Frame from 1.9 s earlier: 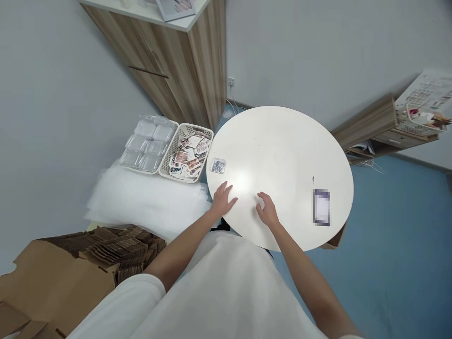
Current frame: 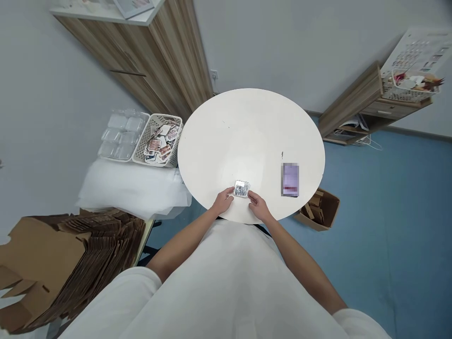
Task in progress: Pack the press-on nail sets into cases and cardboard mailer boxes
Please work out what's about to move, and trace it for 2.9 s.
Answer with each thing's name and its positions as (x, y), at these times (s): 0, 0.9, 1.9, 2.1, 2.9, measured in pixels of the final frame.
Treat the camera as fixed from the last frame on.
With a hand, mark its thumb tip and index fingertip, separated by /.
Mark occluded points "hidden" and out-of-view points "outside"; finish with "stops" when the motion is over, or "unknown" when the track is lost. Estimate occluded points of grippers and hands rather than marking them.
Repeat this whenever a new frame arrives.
small clear plastic case with press-on nails: (242, 189) (241, 189) (240, 195) (240, 194) (230, 208)
translucent white foam wrapping sheet: (244, 173) (243, 175) (244, 170) (243, 170) (238, 181)
left hand: (231, 198)/(235, 188) (225, 209)/(228, 203) (221, 193)/(227, 189) (226, 195)/(236, 193) (225, 212)/(228, 206)
right hand: (251, 206)/(247, 191) (245, 206)/(243, 208) (252, 199)/(251, 196) (250, 200)/(244, 198) (235, 214)/(235, 211)

